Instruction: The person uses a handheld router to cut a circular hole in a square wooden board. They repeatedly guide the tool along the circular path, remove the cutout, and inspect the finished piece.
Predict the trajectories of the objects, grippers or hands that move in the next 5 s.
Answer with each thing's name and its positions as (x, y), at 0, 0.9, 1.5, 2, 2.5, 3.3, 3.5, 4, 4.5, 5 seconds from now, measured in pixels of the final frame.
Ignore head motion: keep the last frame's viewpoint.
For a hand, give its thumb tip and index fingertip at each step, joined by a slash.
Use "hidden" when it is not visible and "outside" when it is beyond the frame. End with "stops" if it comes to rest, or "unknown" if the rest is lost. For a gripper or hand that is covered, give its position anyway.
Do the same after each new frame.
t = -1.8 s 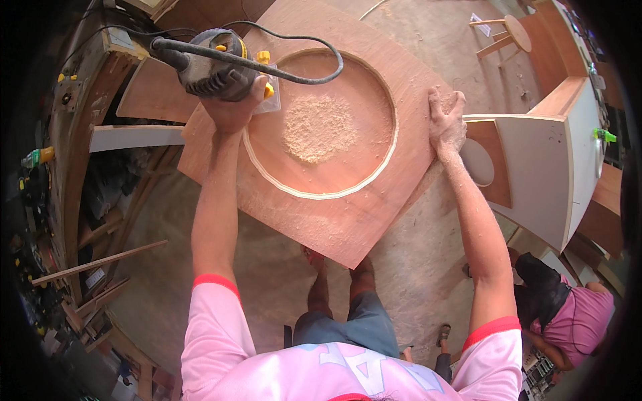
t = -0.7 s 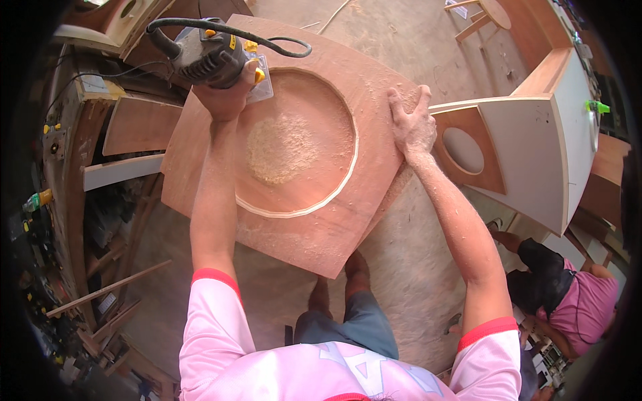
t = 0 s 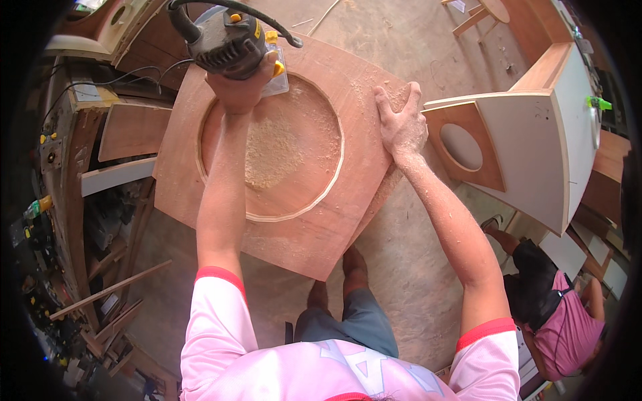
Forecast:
gray and yellow handheld router: (234, 46) (307, 62) (338, 80) (345, 114) (347, 142) (261, 172) (244, 174) (182, 187) (130, 247) (146, 290)
square plywood board with round hole: (275, 146) (270, 145) (271, 144) (272, 146) (272, 146) (270, 141) (266, 157) (266, 157) (266, 157) (304, 161)
left hand: (275, 56)/(247, 40) (348, 84)/(324, 61) (366, 107)/(330, 62) (371, 136)/(338, 87) (377, 161)/(348, 124) (293, 193)/(247, 156) (264, 196)/(220, 163) (200, 212)/(177, 176) (141, 258)/(127, 238) (154, 303)/(140, 292)
right hand: (376, 92)/(412, 88) (375, 89)/(410, 86) (374, 87)/(413, 83) (377, 88)/(413, 83) (376, 85)/(413, 82) (377, 85)/(412, 78) (383, 79)/(420, 64) (186, 173)/(192, 144) (318, 170)/(359, 162) (364, 184)/(412, 192)

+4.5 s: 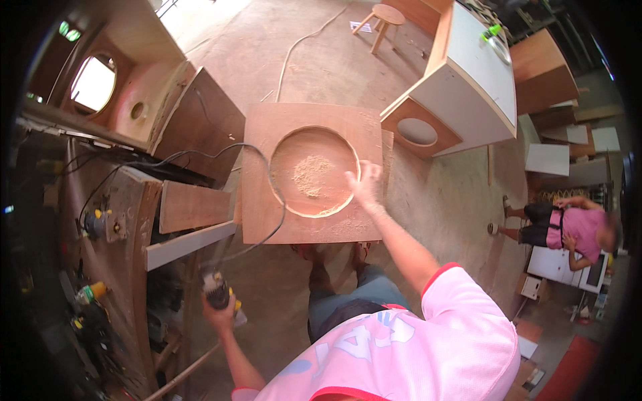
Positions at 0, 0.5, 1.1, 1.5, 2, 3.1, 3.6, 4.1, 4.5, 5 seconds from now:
gray and yellow handheld router: (218, 294) (231, 346) (228, 331) (224, 312) (238, 306) (305, 345) (318, 341) (307, 351) (278, 330) (261, 338)
square plywood board with round hole: (314, 172) (330, 177) (352, 180) (381, 161) (482, 160) (379, 179) (380, 177) (380, 177) hidden hidden
square plywood board with round hole: (418, 130) (418, 130) (418, 130) (418, 130) (418, 130) (418, 130) (416, 134) (434, 147) (479, 124) (365, 164)
left hand: (232, 298)/(212, 287) (244, 354)/(225, 351) (241, 337)/(226, 336) (238, 322)/(222, 321) (250, 316)/(233, 314) (323, 348)/(305, 349) (336, 347)/(311, 347) (323, 352)/(301, 357) (291, 336)/(274, 338) (273, 342)/(258, 345)
right hand: (344, 174)/(363, 160) (370, 176)/(399, 169) (400, 194)/(403, 198) (436, 168)/(430, 150) (502, 174)/(508, 167) (377, 195)/(379, 190) (426, 138)/(432, 129) (452, 142)/(458, 142) (534, 134)/(530, 132) (411, 186)/(409, 178)

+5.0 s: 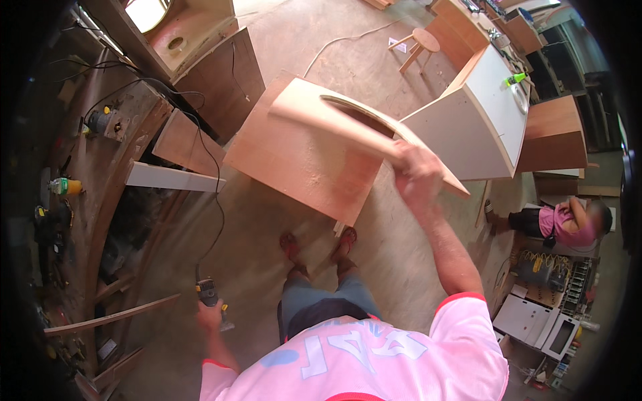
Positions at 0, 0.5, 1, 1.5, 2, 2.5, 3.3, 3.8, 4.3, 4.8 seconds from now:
gray and yellow handheld router: (210, 296) (209, 306) (196, 303) (200, 294) (215, 295) (218, 299) (222, 299) stops
square plywood board with round hole: (361, 125) (327, 158) (324, 155) (320, 153) (308, 158) (309, 159) (298, 157) (292, 157) stops
left hand: (220, 304)/(204, 302) (220, 312)/(204, 311) (204, 302)/(196, 302) (206, 290)/(200, 290) (221, 293)/(214, 292) (224, 297)/(218, 296) unknown
right hand: (398, 159)/(398, 149) (319, 225)/(313, 203) (292, 219)/(296, 201) (304, 228)/(316, 197) (343, 205)/(348, 189) (358, 194)/(361, 181) (325, 217)/(330, 196) (302, 232)/(315, 193) (310, 229)/(312, 191) (311, 224)/(311, 190)

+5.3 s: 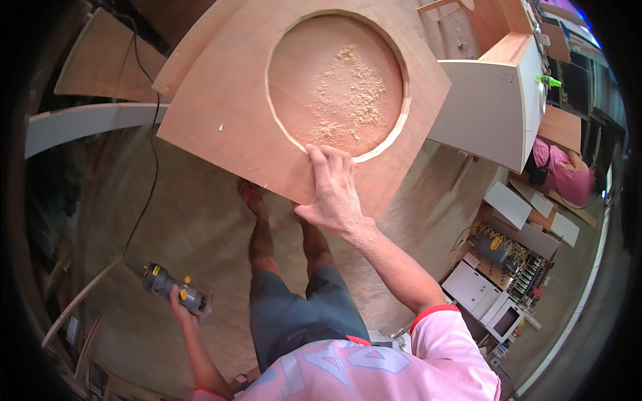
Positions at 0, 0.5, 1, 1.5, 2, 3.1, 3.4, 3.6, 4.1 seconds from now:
gray and yellow handheld router: (172, 288) (141, 296) (334, 89) (399, 26) (407, 24) (410, 63) (403, 90) (399, 114) (375, 148)
square plywood board with round hole: (326, 90) (341, 89) (310, 83) (323, 92) (350, 99) (335, 96) (335, 92) (336, 92) (309, 88)
left hand: (171, 286)/(175, 282) (125, 315)/(134, 268) (370, 89)/(311, 51) (420, 39)/(397, 11) (421, 35)/(407, 8) (427, 80)/(408, 43) (417, 102)/(411, 76) (415, 122)/(408, 97) (399, 151)/(390, 125)
right hand: (308, 201)/(312, 145) (318, 189)/(332, 161) (425, 64)/(429, 74) (420, 61)/(410, 71) (427, 63)/(414, 71) (419, 60)/(418, 72) stops

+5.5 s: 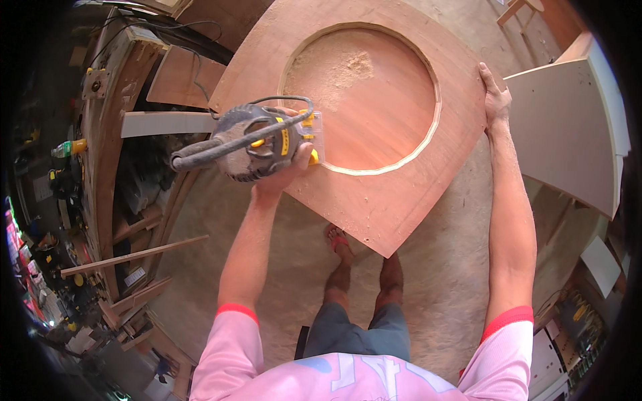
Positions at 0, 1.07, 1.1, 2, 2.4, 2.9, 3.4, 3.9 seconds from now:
gray and yellow handheld router: (261, 142) (246, 48) (246, 44) outside outside (432, 38) (466, 91) (135, 109)
left hand: (310, 142)/(288, 115) (289, 47)/(250, 28) (290, 44)/(253, 26) (382, 6)/outside (424, 21)/outside (461, 69)/(437, 36) (476, 121)/(450, 67) (153, 100)/(142, 96)
right hand: (479, 64)/(486, 69) (477, 66)/(488, 77) (477, 67)/(488, 77) (472, 69)/(480, 79) (473, 67)/(478, 79) (467, 68)/(475, 76) (473, 69)/(471, 74) (422, 140)/(436, 125)

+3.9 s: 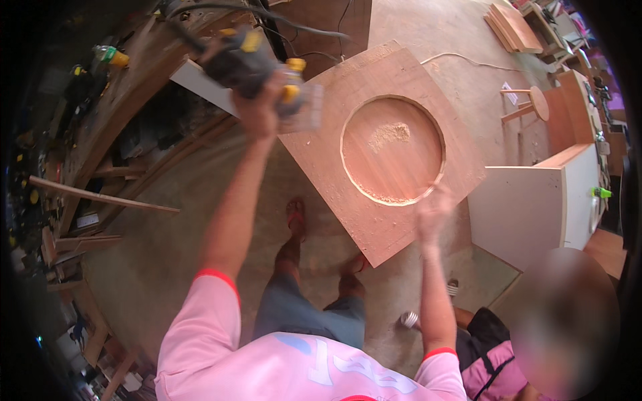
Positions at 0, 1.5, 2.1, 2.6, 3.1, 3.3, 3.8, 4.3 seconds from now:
gray and yellow handheld router: (251, 70) (228, 211) (224, 212) (222, 210) (221, 212) (221, 211) (222, 207) (214, 208)
square plywood board with round hole: (389, 150) (370, 94) (434, 92) (456, 118) (459, 125) (455, 118) (423, 51) (371, 141)
left hand: (279, 77)/(257, 64) (228, 224)/(222, 211) (228, 223)/(222, 213) (225, 222)/(217, 210) (224, 224)/(216, 212) (226, 223)/(218, 212) (228, 219)/(220, 210) (222, 213)/(217, 206)
right hand: (421, 193)/(433, 187) (385, 201)/(395, 144) (549, 116)/(558, 95) (536, 151)/(578, 101) (541, 152)/(582, 109) (555, 127)/(571, 118) (537, 77)/(527, 85) (304, 195)/(324, 150)

